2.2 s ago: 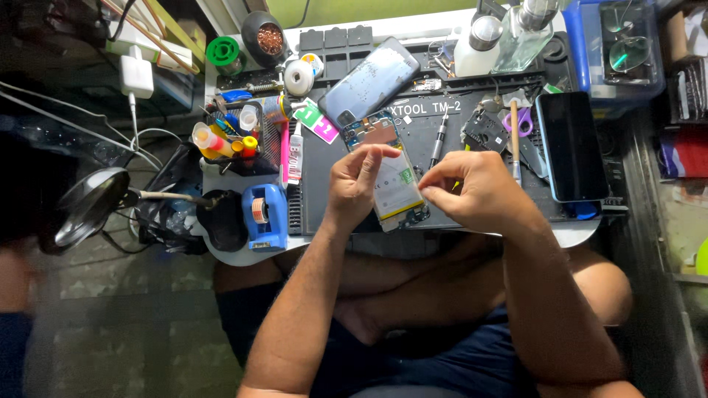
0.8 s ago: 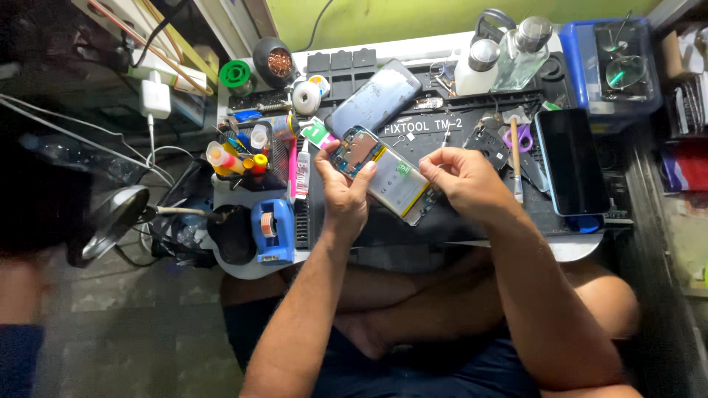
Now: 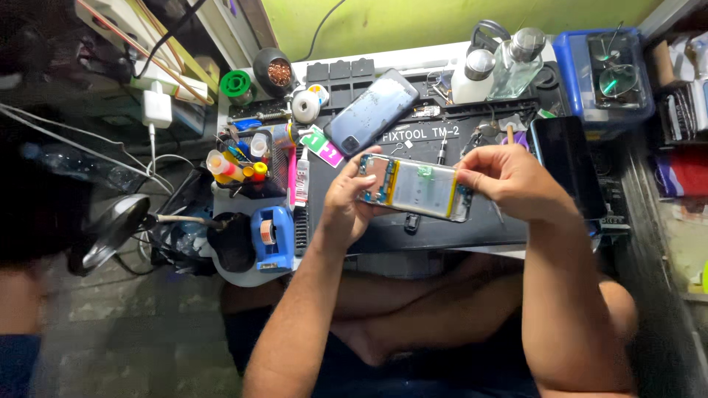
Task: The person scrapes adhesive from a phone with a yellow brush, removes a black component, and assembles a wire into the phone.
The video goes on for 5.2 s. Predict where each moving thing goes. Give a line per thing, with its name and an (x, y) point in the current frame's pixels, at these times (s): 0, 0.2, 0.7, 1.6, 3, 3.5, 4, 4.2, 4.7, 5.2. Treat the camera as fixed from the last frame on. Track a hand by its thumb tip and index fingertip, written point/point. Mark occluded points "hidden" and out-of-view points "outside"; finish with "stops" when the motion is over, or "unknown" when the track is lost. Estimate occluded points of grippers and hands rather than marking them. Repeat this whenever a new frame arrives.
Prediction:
opened phone with exposed battery: (416, 188) (424, 195) (423, 207) stops
left hand: (370, 175)/(368, 145) (382, 182)/(386, 165) (389, 184)/(397, 166) (379, 187)/(399, 175) (379, 186)/(397, 175) (379, 187)/(395, 174) (378, 187)/(396, 174) (378, 187)/(396, 175) (378, 188)/(396, 175) (381, 181)/(395, 175)
right hand: (457, 171)/(453, 175) (462, 178)/(460, 185) (411, 171)/(412, 175) (404, 173)/(405, 176) stops

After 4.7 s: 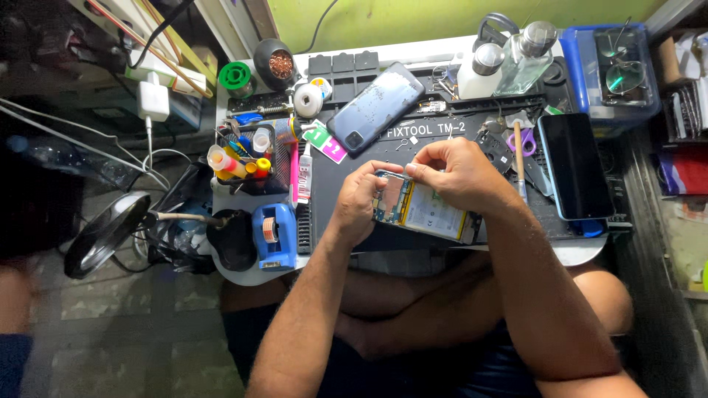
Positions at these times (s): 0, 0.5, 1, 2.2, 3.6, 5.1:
right hand: (413, 170)/(411, 176) (411, 171)/(410, 177) (410, 174)/(409, 178) (400, 180)/(410, 178) (396, 183)/(408, 182) (401, 178)/(406, 175)

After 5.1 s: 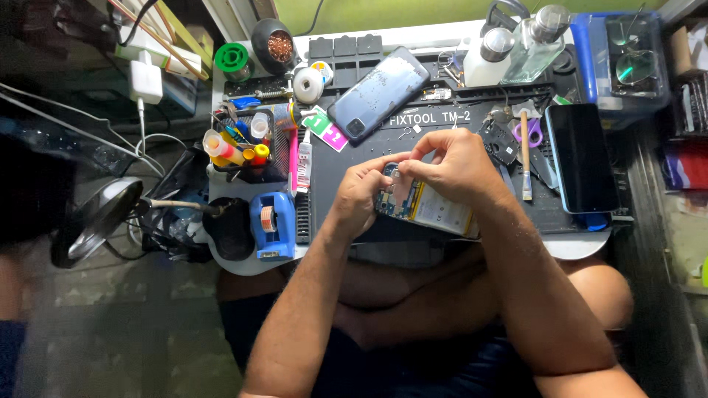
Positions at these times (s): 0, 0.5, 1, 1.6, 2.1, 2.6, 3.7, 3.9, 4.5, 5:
opened phone with exposed battery: (427, 203) (427, 201) (428, 201) (428, 200) (424, 190) (424, 202) (424, 206) (427, 206) (401, 171) (391, 177)
left hand: (391, 180)/(413, 152) (393, 179)/(413, 146) (394, 178)/(411, 146) (396, 179)/(414, 146) (382, 169)/(396, 147) (398, 166)/(395, 160) (403, 172)/(391, 165) (404, 174)/(391, 165) (387, 167)/(388, 145) (390, 167)/(378, 139)
right hand: (404, 167)/(409, 164) (411, 168)/(410, 163) (406, 170)/(410, 167) (409, 170)/(407, 168) (424, 165)/(421, 157) (427, 176)/(424, 171) (427, 177)/(428, 174) (429, 151)/(431, 171) (410, 144)/(405, 147) (416, 134)/(408, 155)

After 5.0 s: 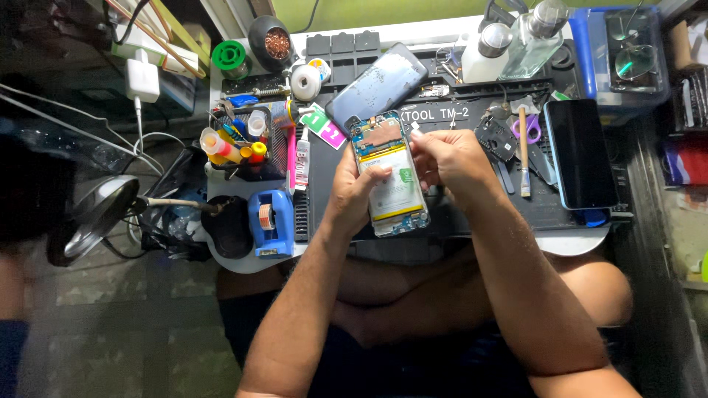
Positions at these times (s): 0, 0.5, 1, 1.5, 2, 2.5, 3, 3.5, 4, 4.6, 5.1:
opened phone with exposed battery: (389, 175) (392, 180) (393, 182) (395, 184) (396, 186) (393, 183) (392, 181) (391, 179) (389, 175) (382, 170) (377, 167)
left hand: (388, 165)/(376, 136) (390, 171)/(379, 140) (396, 173)/(388, 145) (399, 182)/(393, 155) (399, 185)/(397, 157) (395, 177)/(391, 153) (394, 176)/(388, 148) (394, 171)/(386, 145) unknown
right hand: (414, 131)/(406, 152) (415, 146)/(411, 160) (418, 149)/(413, 152) (417, 148)/(415, 149) (421, 143)/(420, 139) (414, 148)/(415, 139) (414, 147)/(412, 138) (413, 146)/(410, 135) (410, 153)/(407, 142) (407, 163)/(403, 152) (408, 167)/(402, 156)

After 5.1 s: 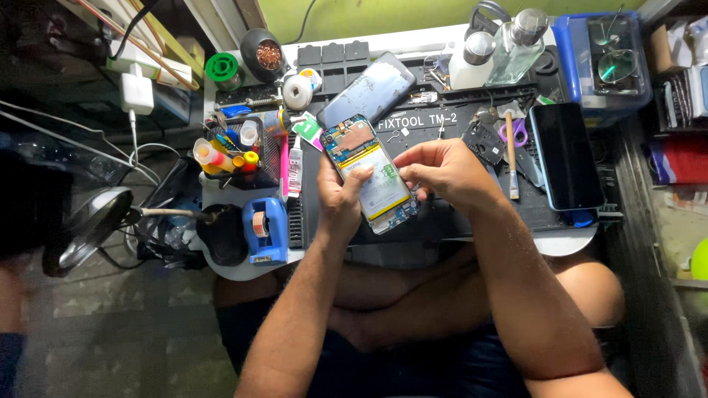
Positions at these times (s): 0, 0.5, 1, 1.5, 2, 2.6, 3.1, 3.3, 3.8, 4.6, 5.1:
opened phone with exposed battery: (370, 175) (366, 173) (364, 172) (363, 170) (365, 172) (378, 179) (373, 178) (368, 174) (359, 167) (398, 155) (394, 216)
left hand: (371, 164)/(355, 144) (368, 164)/(352, 148) (365, 161)/(346, 148) (361, 160)/(340, 145) (364, 161)/(347, 147) (379, 170)/(362, 145) (374, 167)/(358, 144) (368, 164)/(352, 147) (356, 155)/(334, 143) (321, 167)/(337, 145) (388, 174)/(392, 154)
right hand: (401, 175)/(395, 164) (401, 180)/(393, 169) (404, 185)/(396, 172) (405, 190)/(395, 173) (410, 191)/(400, 173) (404, 168)/(401, 164) (405, 182)/(401, 170) (409, 191)/(402, 179) (411, 184)/(404, 174) (454, 132)/(462, 96) (418, 174)/(402, 132)

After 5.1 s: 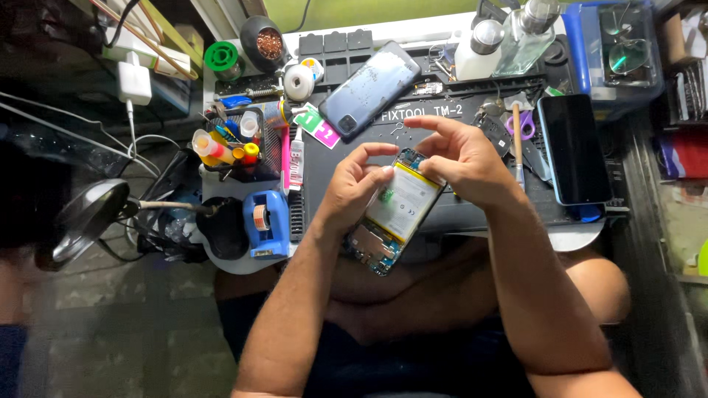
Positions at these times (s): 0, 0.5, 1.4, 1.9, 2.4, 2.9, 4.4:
left hand: (391, 168)/(395, 147) (399, 172)/(401, 159) (395, 165)/(404, 154) (397, 170)/(401, 157) (401, 176)/(404, 162) (390, 172)/(403, 161) (386, 180)/(402, 156)
right hand: (421, 167)/(405, 125) (409, 159)/(407, 149) (419, 185)/(409, 185) (427, 178)/(419, 182) (406, 180)/(403, 161) (413, 177)/(409, 161) (402, 156)/(399, 153)

